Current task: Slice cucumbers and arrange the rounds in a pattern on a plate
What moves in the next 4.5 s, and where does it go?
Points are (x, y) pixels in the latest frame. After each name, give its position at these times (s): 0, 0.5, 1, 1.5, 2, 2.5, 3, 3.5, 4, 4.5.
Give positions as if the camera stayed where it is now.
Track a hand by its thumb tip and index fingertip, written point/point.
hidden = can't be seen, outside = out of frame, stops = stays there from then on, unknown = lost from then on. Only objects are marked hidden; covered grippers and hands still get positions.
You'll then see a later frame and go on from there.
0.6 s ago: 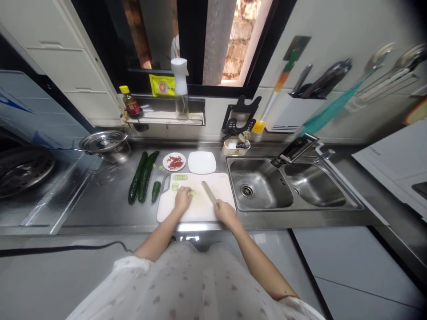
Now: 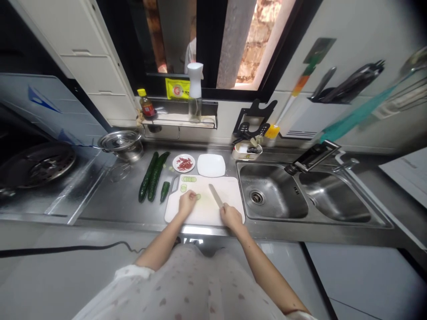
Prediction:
kitchen knife: (218, 198) (217, 198) (217, 197) (216, 198) (216, 197) (216, 198) (216, 199) (216, 200) (212, 206) (212, 207)
cucumber slice: (198, 196) (183, 191) stops
cucumber slice: (194, 180) (194, 180) (194, 180) (194, 180) (194, 178) (197, 182) (202, 195) stops
left hand: (196, 196)/(195, 196) (181, 192)/(182, 190) (180, 192)/(181, 192) (189, 184)/(191, 179) (193, 180)/(193, 179) (195, 182)/(195, 181) (197, 194)/(199, 193) (195, 194)/(197, 190) stops
right hand: (223, 207)/(223, 209) (222, 207)/(222, 208) (222, 207)/(222, 208) (222, 207)/(222, 208) (222, 207)/(222, 209) (222, 208)/(222, 209) (222, 208)/(221, 209) (222, 209)/(223, 210) (220, 215)/(220, 217) (220, 216)/(220, 217)

